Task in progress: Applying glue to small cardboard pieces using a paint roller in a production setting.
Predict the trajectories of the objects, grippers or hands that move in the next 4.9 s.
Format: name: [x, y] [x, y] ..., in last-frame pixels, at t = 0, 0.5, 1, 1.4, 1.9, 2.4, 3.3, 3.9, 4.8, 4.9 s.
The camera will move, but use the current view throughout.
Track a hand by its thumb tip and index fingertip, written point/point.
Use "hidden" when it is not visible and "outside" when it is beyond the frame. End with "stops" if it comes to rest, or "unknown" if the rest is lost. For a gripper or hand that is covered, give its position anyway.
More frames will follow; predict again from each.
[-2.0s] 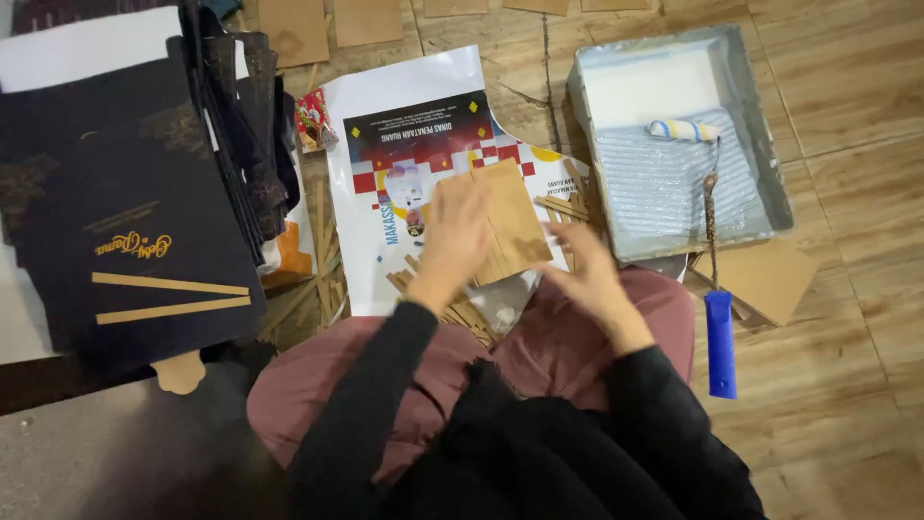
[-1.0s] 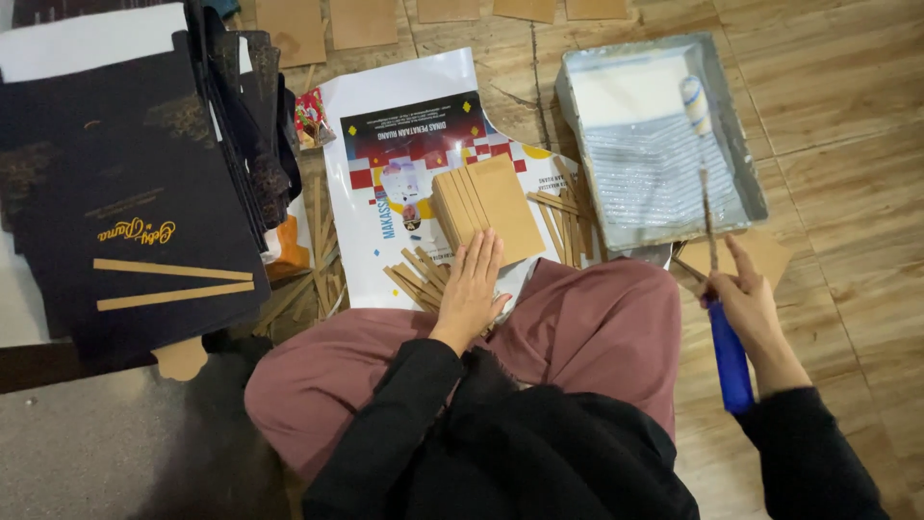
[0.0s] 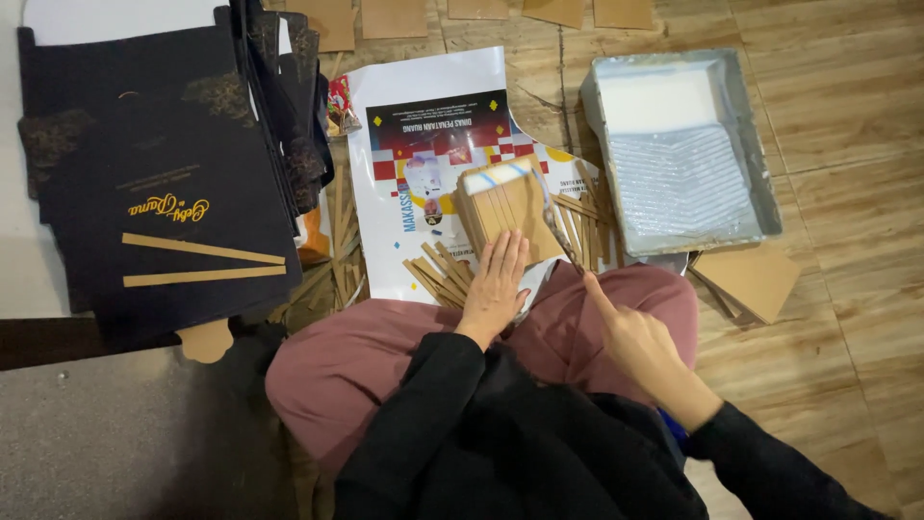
paint roller with blue handle: [585, 274] [595, 293] [596, 301] [576, 274] [595, 308] [606, 338] [624, 364] [632, 367] [595, 288] [594, 284]
left hand: [528, 290]/[527, 240] [527, 294]/[528, 242] [524, 292]/[529, 245] [523, 294]/[528, 251] [495, 285]/[476, 252] [454, 272]/[429, 248] [449, 273]/[421, 249] stops
right hand: [613, 328]/[589, 280] [638, 359]/[609, 302] [634, 364]/[607, 311] [608, 330]/[585, 281] [633, 377]/[603, 318] [635, 414]/[617, 348] [659, 439]/[633, 374] [670, 445]/[647, 378] [628, 347]/[602, 296] [626, 338]/[602, 290]

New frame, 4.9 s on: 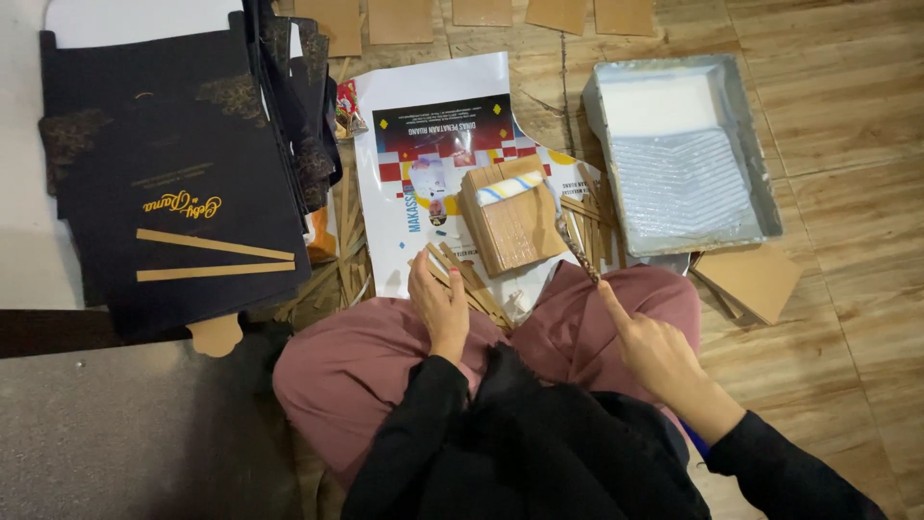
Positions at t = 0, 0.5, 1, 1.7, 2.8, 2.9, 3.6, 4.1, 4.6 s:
paint roller with blue handle: [596, 282] [588, 263] [598, 227] [707, 254] stops
cardboard piece with thin strips: [517, 215] [517, 215] [517, 215] [517, 215] [517, 213] [517, 213] [459, 131] [412, 74] [417, 88]
left hand: [453, 271]/[426, 252] [456, 273]/[427, 252] [455, 272]/[426, 251] [482, 279]/[469, 250] [502, 295]/[489, 255] [500, 294]/[486, 255] [444, 264]/[437, 249] [437, 256]/[437, 245] [439, 254]/[435, 245]
right hand: [627, 336]/[604, 289] [615, 314]/[594, 267] [601, 277]/[601, 230] [726, 274]/[730, 262] [569, 259]/[568, 248] [568, 258]/[568, 248] [508, 167]/[509, 160] [449, 110]/[452, 101] [523, 105]/[524, 97]

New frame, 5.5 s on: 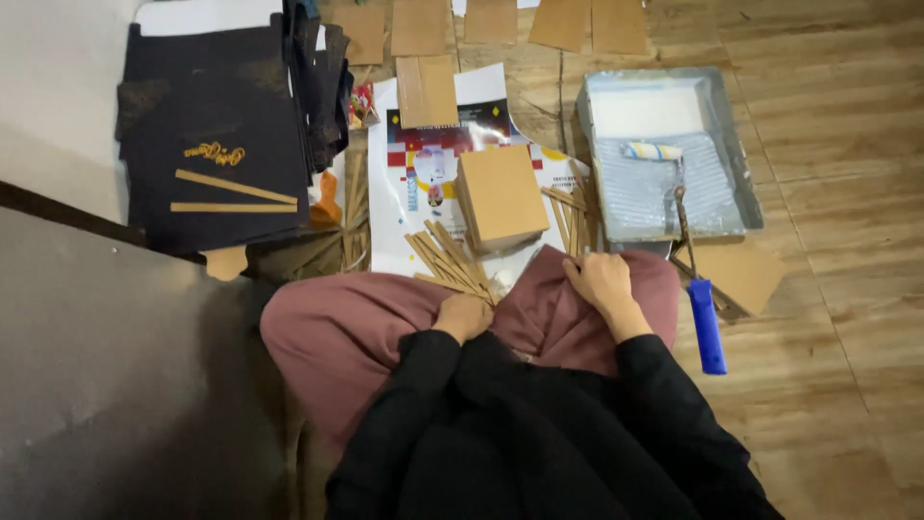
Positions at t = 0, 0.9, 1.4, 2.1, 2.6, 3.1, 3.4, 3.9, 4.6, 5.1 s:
paint roller with blue handle: [690, 248] [690, 248] [690, 248] [690, 248] [690, 248] [690, 248] [690, 248] [690, 248] [692, 244] [695, 223]
bunch of thin cardboard strips: [450, 264] [440, 252] [428, 237] [427, 196] stops
crumpled white tissue: [501, 282] [501, 282] [501, 282] [483, 279] [492, 286] [431, 253] [357, 239] [406, 215] stops
left hand: [490, 309]/[481, 314] [440, 263]/[431, 269] [431, 242]/[427, 255] [405, 214]/[399, 211] [420, 227]/[419, 221] [428, 224]/[429, 217] [354, 242]/[355, 230] [497, 214]/[469, 180] [495, 232]/[481, 203] [485, 226]/[482, 201]
right hand: [566, 264]/[578, 270] [458, 291]/[471, 268] [444, 282]/[456, 257] [487, 265]/[489, 267] [505, 287]/[505, 280] [441, 228]/[423, 213] [509, 203]/[510, 179] [521, 215]/[542, 188] [684, 258]/[700, 241] [693, 230]/[692, 205]

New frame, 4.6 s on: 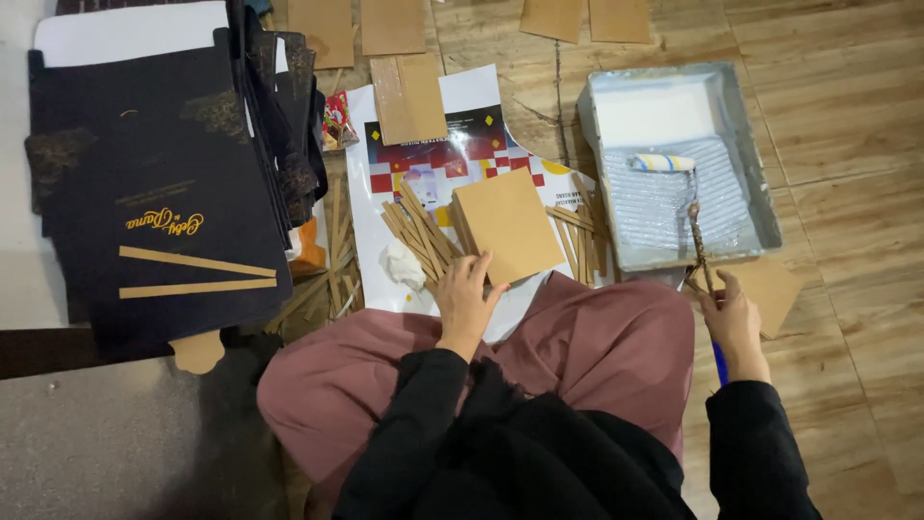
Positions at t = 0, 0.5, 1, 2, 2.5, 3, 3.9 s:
paint roller with blue handle: [706, 269] [719, 263] [608, 326] [726, 228] [713, 240] [754, 314] [566, 270]
left hand: [505, 284]/[488, 253] [495, 281]/[490, 253] [495, 285]/[485, 277] [496, 288]/[491, 295] stops
right hand: [704, 294]/[719, 273] [726, 286]/[722, 254] [639, 386]/[616, 334] [736, 254]/[723, 224] [735, 271]/[717, 237] [788, 353]/[765, 316] [581, 323]/[565, 269]

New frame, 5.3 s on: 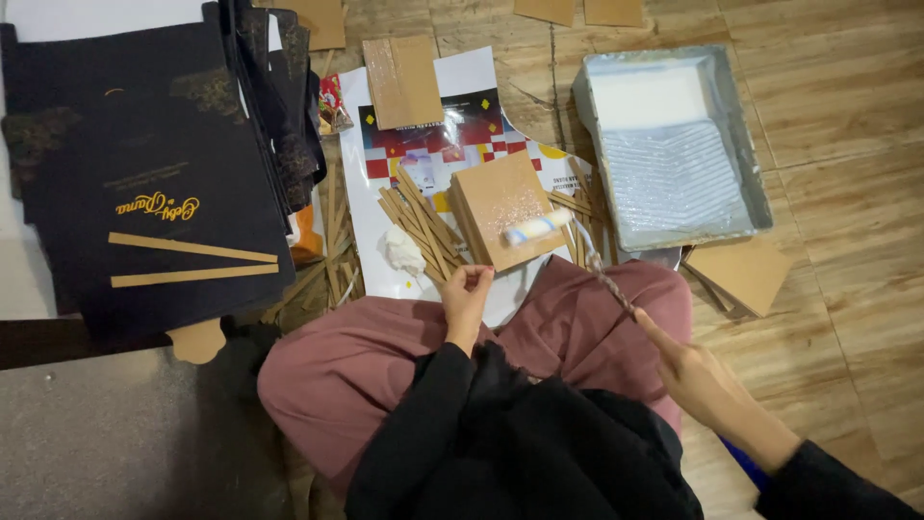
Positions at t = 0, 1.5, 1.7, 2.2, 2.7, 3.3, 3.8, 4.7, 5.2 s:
paint roller with blue handle: [630, 308] [613, 334] [627, 353] [548, 234] [716, 236] stops
plain cardboard piece: [511, 211] [511, 211] [511, 211] [511, 211] [511, 211] [510, 206] [512, 208] [528, 109] outside
left hand: [489, 270]/[489, 273] [429, 267]/[451, 262] [425, 269]/[444, 264] [420, 270]/[435, 265] [469, 263]/[470, 254] [498, 270]/[483, 245] [500, 270]/[490, 246] [457, 270]/[449, 244] [448, 268]/[436, 250]
right hand: [666, 361]/[640, 310] [655, 401]/[623, 340] [671, 413]/[640, 355] [572, 272]/[547, 234] [723, 269]/[723, 233] [576, 233]/[571, 224] [571, 236]/[568, 226] [567, 152]/[569, 140] [591, 44]/[594, 34]

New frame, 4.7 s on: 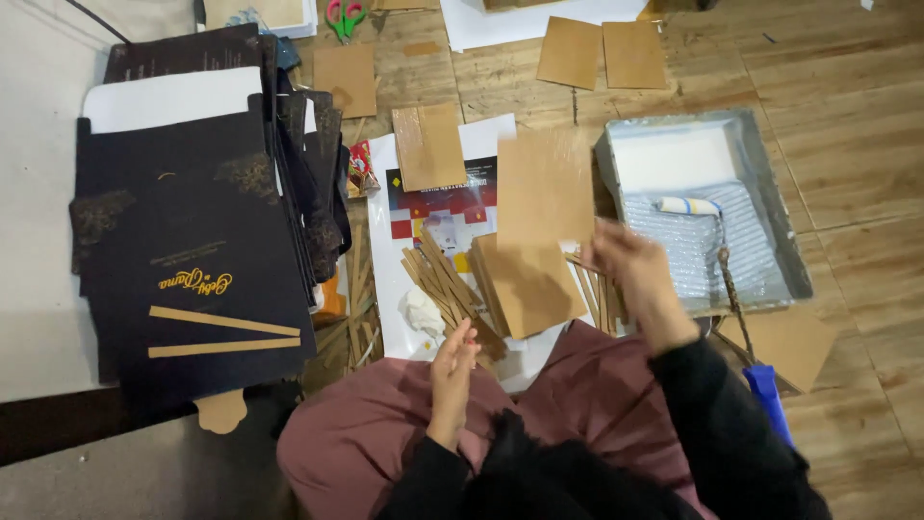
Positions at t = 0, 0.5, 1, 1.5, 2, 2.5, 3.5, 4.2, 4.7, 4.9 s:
paint roller with blue handle: [741, 318] [741, 318] [736, 308] [739, 315] [722, 298] [766, 374] [673, 417] [615, 362] [595, 350] [596, 346]
plain cardboard piece: [546, 185] [497, 67] stops
left hand: [472, 347]/[465, 319] [464, 343]/[453, 322] [479, 350]/[477, 330] [482, 363]/[480, 345] [481, 371]/[479, 350] [481, 375]/[481, 358] [515, 343]/[510, 347] stops
right hand: [583, 237]/[585, 223] [608, 126]/[611, 115] [734, 327]/[760, 319] [731, 339]/[735, 316] [721, 310]/[714, 279] [779, 396]/[759, 354] [705, 462]/[676, 411] [646, 420]/[618, 358] [625, 403]/[598, 347] [624, 396]/[598, 341]

